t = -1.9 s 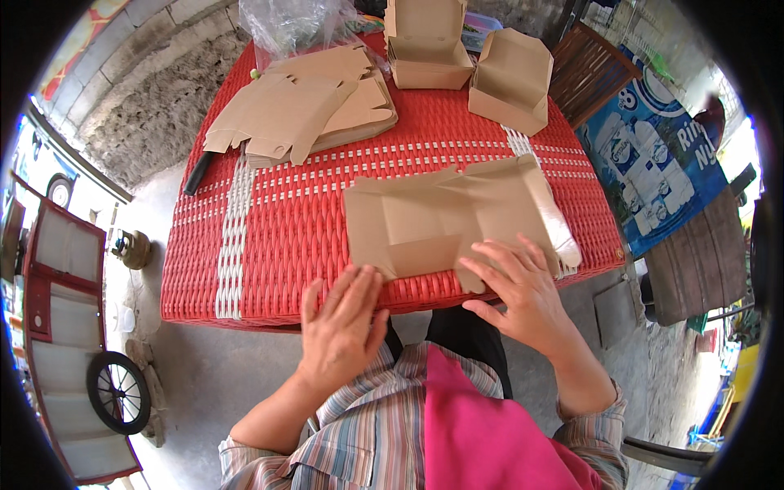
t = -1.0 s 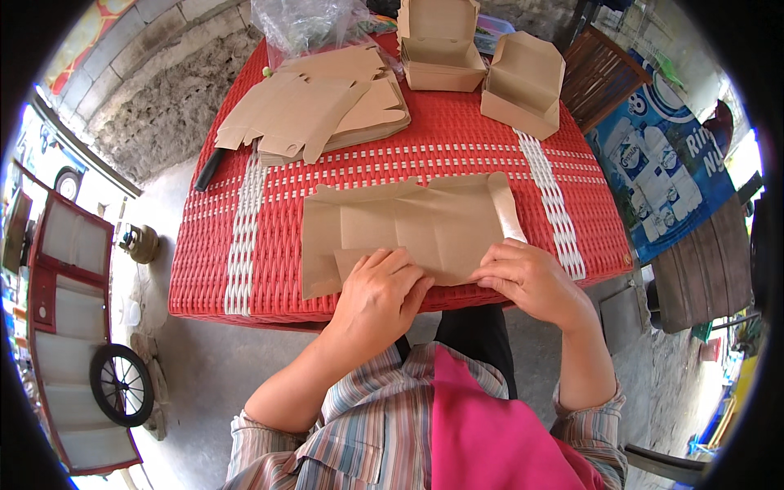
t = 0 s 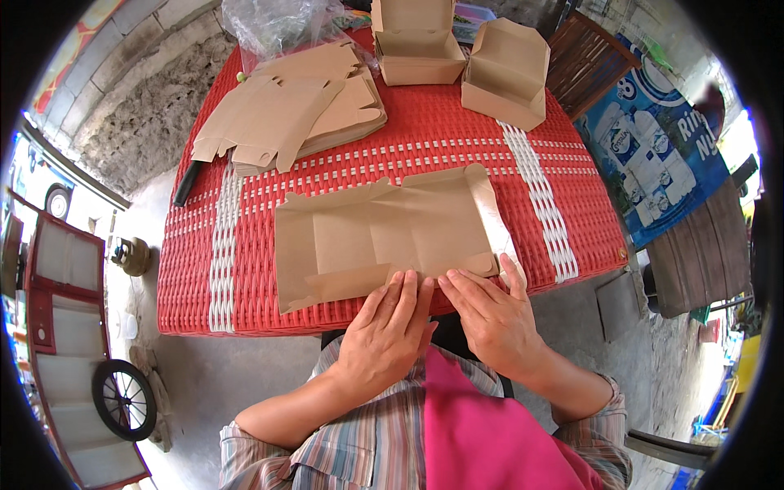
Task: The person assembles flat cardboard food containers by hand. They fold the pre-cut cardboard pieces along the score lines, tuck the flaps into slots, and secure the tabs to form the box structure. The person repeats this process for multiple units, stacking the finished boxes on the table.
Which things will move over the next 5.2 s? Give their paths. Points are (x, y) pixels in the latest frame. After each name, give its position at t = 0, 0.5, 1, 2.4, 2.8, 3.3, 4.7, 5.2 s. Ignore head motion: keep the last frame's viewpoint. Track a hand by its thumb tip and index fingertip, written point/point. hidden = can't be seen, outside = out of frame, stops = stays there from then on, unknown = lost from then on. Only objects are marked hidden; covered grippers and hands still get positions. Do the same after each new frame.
brown cardboard food box: (394, 235) (392, 234) (366, 232) (355, 233) (361, 220) (389, 211) (401, 162) (345, 154)
left hand: (426, 327)/(428, 281) (412, 321)/(420, 282) (381, 321)/(377, 285) (345, 332)/(343, 308) (292, 314)/(291, 304) (365, 328)/(365, 310) (372, 230)/(371, 235) (355, 242)/(359, 247)
right hand: (463, 309)/(446, 281) (482, 301)/(467, 276) (489, 305)/(482, 284) (476, 289)/(482, 250) (485, 290)/(495, 256) (389, 294)/(393, 264) (388, 303)/(379, 285) (393, 274)/(390, 266)

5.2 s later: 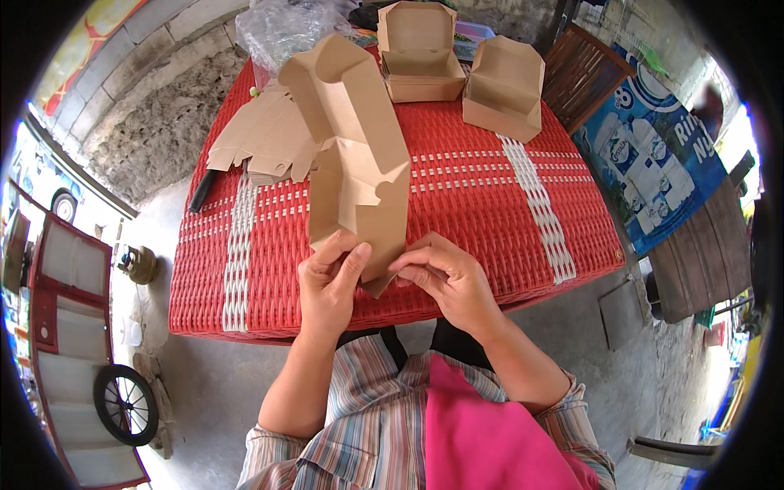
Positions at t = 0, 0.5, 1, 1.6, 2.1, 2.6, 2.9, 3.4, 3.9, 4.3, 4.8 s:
brown cardboard food box: (358, 165) (367, 162) (376, 164) (368, 166) (409, 157) (446, 180) (450, 189) (450, 203) (453, 204) (450, 201) (434, 195)
left hand: (366, 246)/(370, 251) (367, 249)/(371, 255) (367, 253)/(368, 255) (366, 252)/(370, 253) (399, 273)/(387, 235) (390, 271)/(385, 236) (401, 274)/(396, 248) (394, 272)/(384, 264) (391, 268)/(390, 254) (398, 273)/(389, 262) (402, 253)/(397, 248)
right hand: (401, 276)/(398, 269) (391, 278)/(402, 271) (394, 280)/(411, 276) (402, 275)/(406, 270) (408, 264)/(409, 258) (427, 262)/(437, 230) (414, 259)/(405, 241) (428, 253)/(425, 249) (414, 269)/(415, 258) (428, 264)/(417, 243) (464, 248)/(471, 214)

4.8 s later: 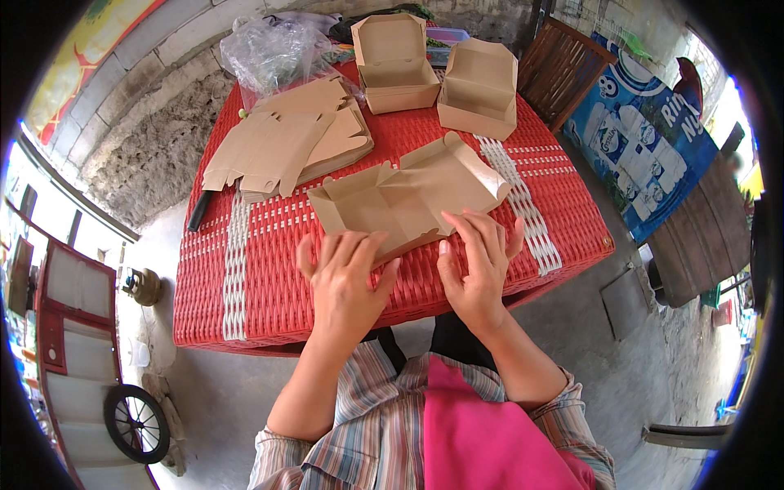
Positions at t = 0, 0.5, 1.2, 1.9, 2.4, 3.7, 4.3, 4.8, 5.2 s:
brown cardboard food box: (410, 198) (415, 187) (352, 300) (346, 299) (347, 294) (337, 296) (322, 285) (327, 286) (340, 278)
left hand: (385, 256)/(379, 252) (390, 268)/(384, 266) (399, 329)/(403, 315) (380, 329)/(381, 307) (384, 332)/(379, 296) (332, 342)/(328, 301) (340, 328)/(339, 300) (350, 337)/(354, 306) (360, 324)/(365, 300)
right hand: (444, 247)/(447, 214) (408, 254)/(423, 205) (434, 316)/(431, 306) (423, 325)/(410, 317) (419, 299)/(406, 281) (381, 357)/(366, 314) (382, 353)/(370, 330) (379, 359)/(380, 339) (397, 338)/(405, 331)

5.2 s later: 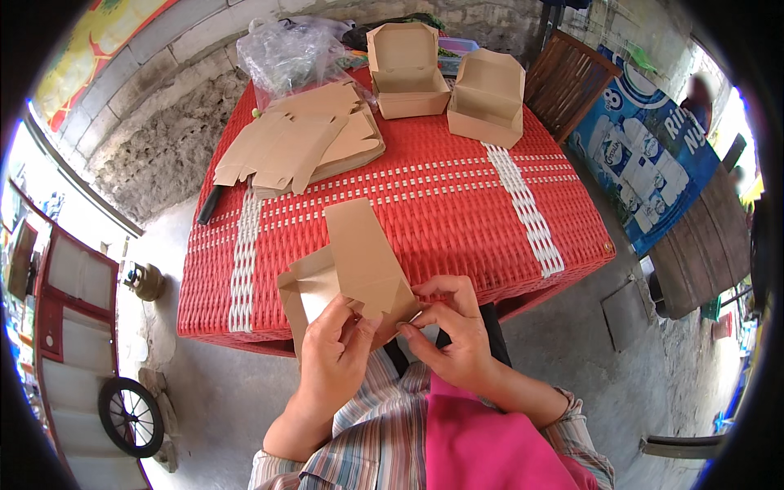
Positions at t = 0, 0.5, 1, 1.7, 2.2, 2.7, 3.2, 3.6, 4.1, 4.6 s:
brown cardboard food box: (350, 272) (354, 265) (359, 228) (371, 162) (371, 165) (375, 168) (377, 174) (376, 169) (377, 159) (323, 143)
left hand: (368, 317)/(374, 293) (371, 312)/(372, 281) (388, 286)/(381, 233) (380, 178)/(379, 159) (367, 169)/(371, 177) (369, 171)/(369, 180) (373, 177)/(378, 174) (369, 171)/(370, 165) (367, 173)/(366, 156) (276, 151)/(285, 144)
right hand: (403, 333)/(411, 326) (412, 320)/(419, 308) (413, 279)/(431, 237) (413, 166)/(395, 141) (411, 184)/(396, 166) (419, 184)/(391, 161) (415, 177)/(406, 162) (409, 180)/(393, 162) (393, 172)/(389, 116) (363, 246)/(367, 143)

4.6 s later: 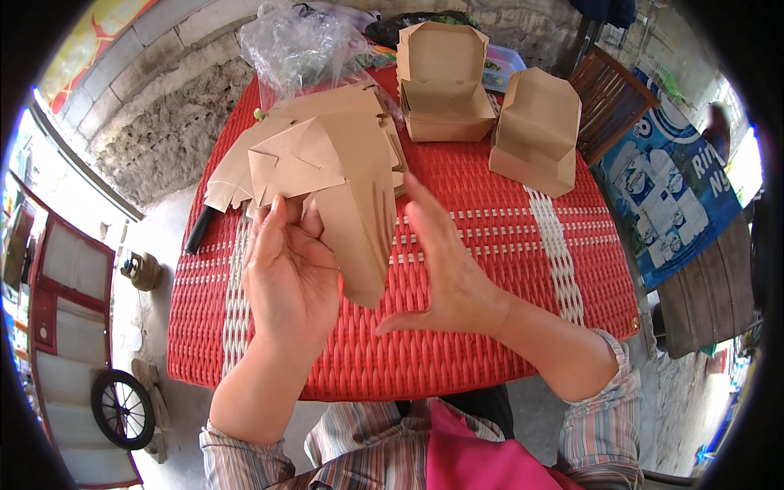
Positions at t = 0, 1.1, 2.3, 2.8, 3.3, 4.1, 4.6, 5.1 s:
brown cardboard food box: (337, 190) (320, 197) (336, 233) (337, 214) (334, 192) (328, 213) (326, 224) (324, 206)
left hand: (272, 200)/(285, 189) (371, 217)/(368, 185) (409, 230)/(408, 224) (404, 222)/(399, 215) (404, 228)/(400, 222) (400, 225)/(398, 216) (390, 222)/(398, 216) (402, 232)/(400, 224)
right hand: (380, 325)/(397, 204) (409, 277)/(413, 190) (426, 213)/(418, 208) (426, 220)/(428, 215) (426, 221)/(425, 215) (430, 224)/(429, 219) (431, 228)/(431, 223) (427, 231)/(427, 229)

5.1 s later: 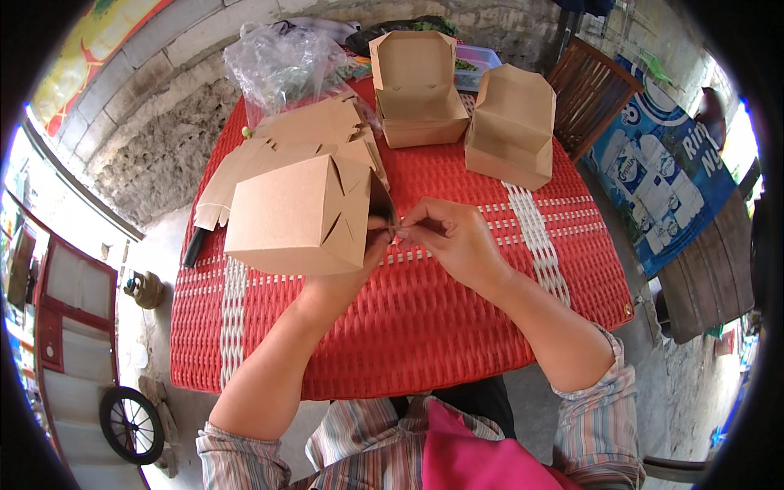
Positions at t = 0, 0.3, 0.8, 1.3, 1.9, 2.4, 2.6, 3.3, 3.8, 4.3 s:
brown cardboard food box: (306, 214) (306, 219) (319, 236) (350, 197) (364, 208) (319, 156) (323, 192) (340, 223) (363, 230) (364, 229)
left hand: (381, 235)/(379, 227) (384, 232)/(382, 224) (377, 240)/(385, 220) (369, 243)/(388, 221) (391, 246)/(407, 220) (384, 237)/(375, 231) (377, 244)/(339, 213) (400, 262)/(384, 241) (352, 228)/(353, 231) (352, 229)/(350, 230)
right hand: (404, 232)/(404, 230) (401, 232)/(402, 230) (406, 231)/(408, 219) (423, 210)/(426, 196) (422, 205)/(437, 194) (429, 217)/(438, 158) (368, 285)/(371, 190) (397, 241)/(388, 180) (402, 248)/(385, 189) (391, 253)/(385, 190)

